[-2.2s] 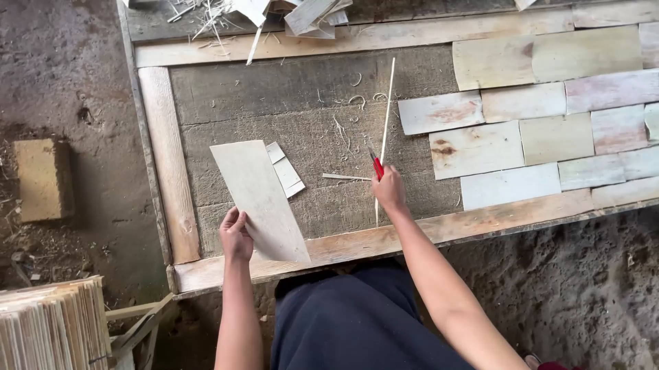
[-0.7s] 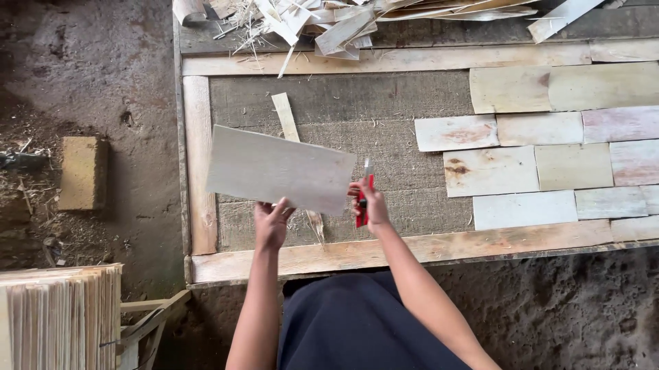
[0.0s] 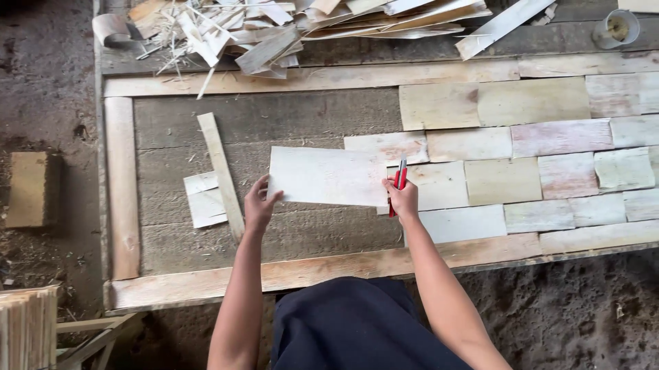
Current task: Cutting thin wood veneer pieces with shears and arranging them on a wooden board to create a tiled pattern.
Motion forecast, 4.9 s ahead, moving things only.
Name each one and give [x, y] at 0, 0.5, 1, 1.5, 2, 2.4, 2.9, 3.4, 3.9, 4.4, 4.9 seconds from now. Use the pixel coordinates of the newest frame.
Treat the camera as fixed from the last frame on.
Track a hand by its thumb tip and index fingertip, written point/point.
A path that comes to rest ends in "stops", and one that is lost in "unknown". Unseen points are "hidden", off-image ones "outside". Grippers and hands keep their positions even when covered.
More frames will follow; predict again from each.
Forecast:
red utility knife: [398, 185] [416, 130] [414, 106] [411, 106] [410, 107] [410, 108] [411, 107] [389, 165] [394, 198] [362, 214] [338, 223]
large white rectangular veneer piece: [328, 176] [355, 129] [355, 110] stops
narrow veneer strip with dark frayed end: [222, 180] [222, 180] [222, 180] [222, 180] [222, 180] [222, 180] [222, 180] [222, 180] [216, 181] [216, 203] [300, 197]
small creased white veneer piece: [206, 199] [206, 199] [206, 199] [206, 199] [206, 199] [206, 199] [206, 199] [206, 199] [202, 194] [219, 204] [302, 206]
left hand: [283, 194]/[266, 176] [323, 151]/[301, 134] [326, 135]/[305, 118] [326, 139]/[303, 119] [324, 140]/[304, 119] [324, 141]/[304, 121] [324, 137]/[304, 119] [249, 195]/[210, 196] [229, 208]/[189, 208] [235, 221]/[220, 218] [312, 229]/[299, 213]
right hand: [383, 179]/[389, 178] [406, 133]/[408, 128] [406, 112]/[404, 109] [405, 113]/[404, 109] [402, 119]/[402, 110] [401, 119]/[402, 111] [402, 119]/[404, 111] [377, 175]/[377, 173] [381, 209]/[382, 206] [354, 227]/[353, 224] [317, 225]/[323, 215]

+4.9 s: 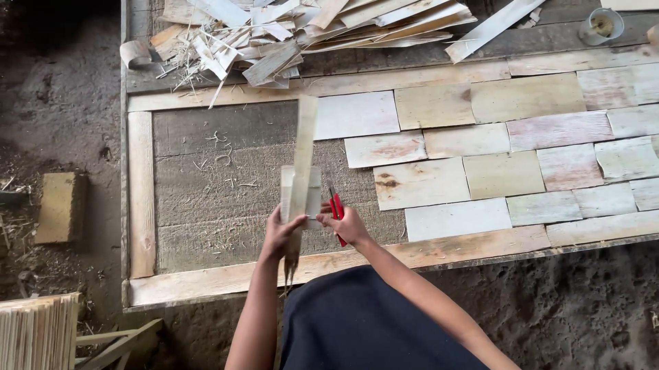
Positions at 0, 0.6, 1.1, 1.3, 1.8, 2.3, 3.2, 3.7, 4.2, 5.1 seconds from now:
red utility knife: [337, 214] [353, 198] [342, 186] [318, 176] [304, 166] [224, 181] [238, 190] [259, 185] [203, 153] [296, 237]
narrow veneer strip with dark frayed end: [300, 190] [341, 184] [336, 189] [317, 180] [302, 168] [225, 183] [211, 196] stops
small creased white veneer piece: [301, 195] [327, 194] [251, 224] [234, 239] [177, 243] [175, 226] [186, 225] [209, 213] [211, 145] [191, 59]
thin short wood sliver: hidden hidden hidden hidden hidden hidden [242, 191] [256, 194] stops
left hand: [311, 218]/[299, 204] [341, 216]/[320, 196] [255, 239]/[240, 240] [236, 250]/[223, 246] [167, 251]/[160, 245] [159, 238]/[151, 232] [170, 241]/[161, 235] [186, 226]/[180, 220] [179, 229]/[187, 225] [246, 248]/[220, 241]
right hand: [316, 214]/[323, 208] [325, 204]/[342, 201] [333, 194]/[336, 183] [318, 185]/[317, 175] [304, 175]/[305, 163] [225, 191]/[222, 180] [221, 199]/[232, 200] [237, 188]/[255, 190] [185, 161]/[199, 162] [281, 231]/[286, 232]

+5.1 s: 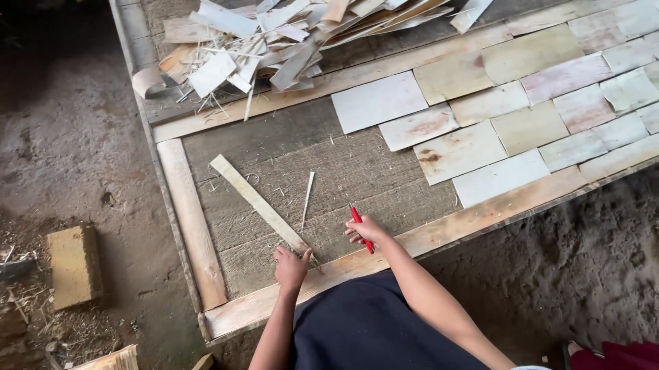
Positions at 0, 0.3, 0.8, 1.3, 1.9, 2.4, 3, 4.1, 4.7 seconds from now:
red utility knife: [360, 226] [378, 224] [402, 206] [419, 197] [431, 197] [433, 194] [386, 149] [328, 111] [385, 175]
narrow veneer strip with dark frayed end: [264, 210] [260, 209] [262, 196] [304, 181] [327, 193] [308, 199] [287, 196] stops
small pinkish square veneer piece: hidden hidden hidden hidden hidden hidden hidden [300, 99] [347, 172]
left hand: [313, 250]/[283, 250] [304, 255]/[286, 251] [314, 251]/[297, 247] [336, 238]/[321, 231] [352, 244]/[339, 236] [340, 239]/[326, 236] [300, 186]/[288, 176] [289, 179]/[280, 166] [316, 179]/[313, 173]
right hand: [346, 224]/[347, 224] [369, 225]/[367, 226] [391, 205]/[389, 205] [412, 198]/[407, 198] [424, 198]/[418, 197] [426, 197]/[419, 196] [375, 151]/[372, 152] [316, 109]/[322, 109] [371, 179]/[374, 174]

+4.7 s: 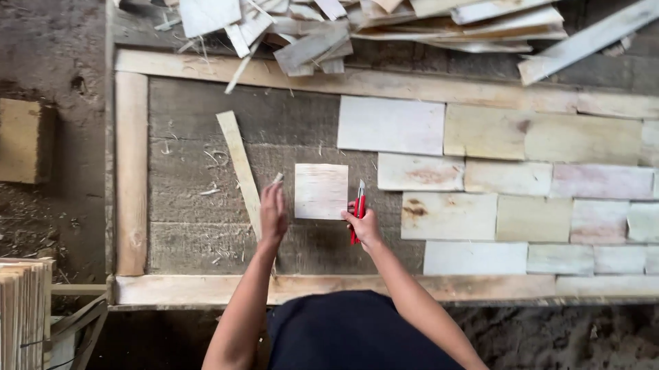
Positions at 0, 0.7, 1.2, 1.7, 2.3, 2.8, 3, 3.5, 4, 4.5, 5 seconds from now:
red utility knife: [358, 213] [409, 230] [412, 225] [409, 224] [410, 211] [412, 215] [413, 216] [414, 210] [399, 204] [423, 198] [466, 183]
small pinkish square veneer piece: [321, 191] [376, 217] [377, 214] stops
left hand: [281, 192]/[283, 182] [369, 250]/[352, 213] [367, 245]/[354, 211] [362, 242]/[354, 211] [363, 242]/[355, 210] [362, 240]/[356, 209] [362, 240]/[356, 208] [364, 241]/[355, 208] [361, 241]/[356, 209] [362, 223]/[352, 206] [385, 196]/[386, 175]
right hand: [342, 212]/[349, 205] [396, 240]/[400, 231] [402, 233]/[401, 227] [401, 231]/[400, 224] [402, 219]/[404, 208] [402, 218]/[403, 207] [403, 219]/[404, 207] [406, 216]/[406, 207] [402, 217]/[394, 194] [421, 204]/[425, 186] [464, 189]/[471, 173]

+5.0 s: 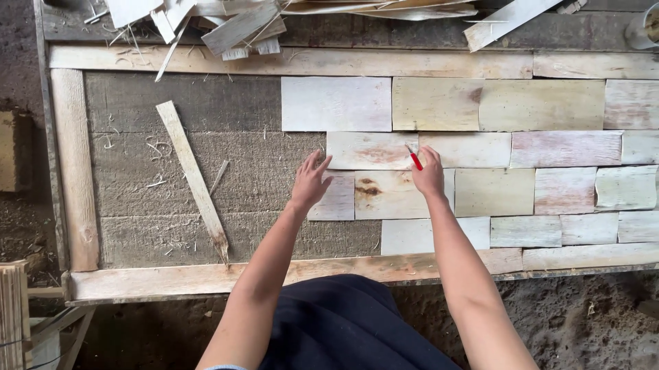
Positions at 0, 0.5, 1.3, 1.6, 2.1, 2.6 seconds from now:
red utility knife: [415, 159] [410, 158] [402, 182] [384, 204] [379, 228] [357, 229]
narrow veneer strip with dark frayed end: [196, 181] [196, 181] [196, 181] [196, 181] [194, 180] [184, 156]
left hand: [332, 178]/[332, 157] [332, 185]/[335, 165] [299, 202]/[287, 186] [237, 226]/[220, 215] [231, 232]/[203, 228] [214, 226]/[198, 218]
right hand: [413, 166]/[420, 149] [409, 165]/[415, 148] [395, 183]/[397, 180] [377, 210]/[378, 207] [369, 236]/[368, 234] [349, 236]/[348, 235]

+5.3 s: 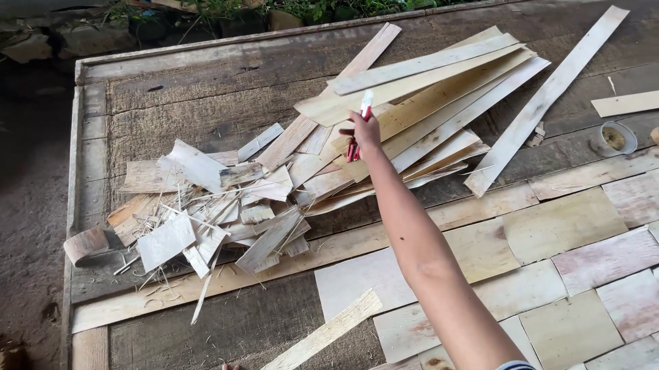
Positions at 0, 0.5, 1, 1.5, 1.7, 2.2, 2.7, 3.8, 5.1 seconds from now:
red utility knife: [359, 128] [381, 152] [392, 165] [422, 288] [429, 339] outside outside outside outside
narrow veneer strip with dark frayed end: hidden hidden [311, 344] [294, 335] [282, 308] [248, 190] [248, 190] hidden hidden
long wide tan veneer strip with dents: [438, 121] [427, 120] [438, 106] [461, 176] [474, 195] [438, 218] [396, 316] outside outside
long wide cream veneer sheet: [404, 78] [400, 110] [400, 110] [400, 110] [400, 110] [400, 110] [400, 110] hidden hidden
long grey-white veneer strip: [424, 64] [416, 87] [416, 87] [416, 87] [416, 87] [416, 87] [416, 87] hidden hidden
right hand: [352, 115]/[356, 118] [369, 144]/[379, 147] [382, 156]/[389, 155] [405, 280]/[414, 274] [408, 331]/[425, 334] outside outside outside outside

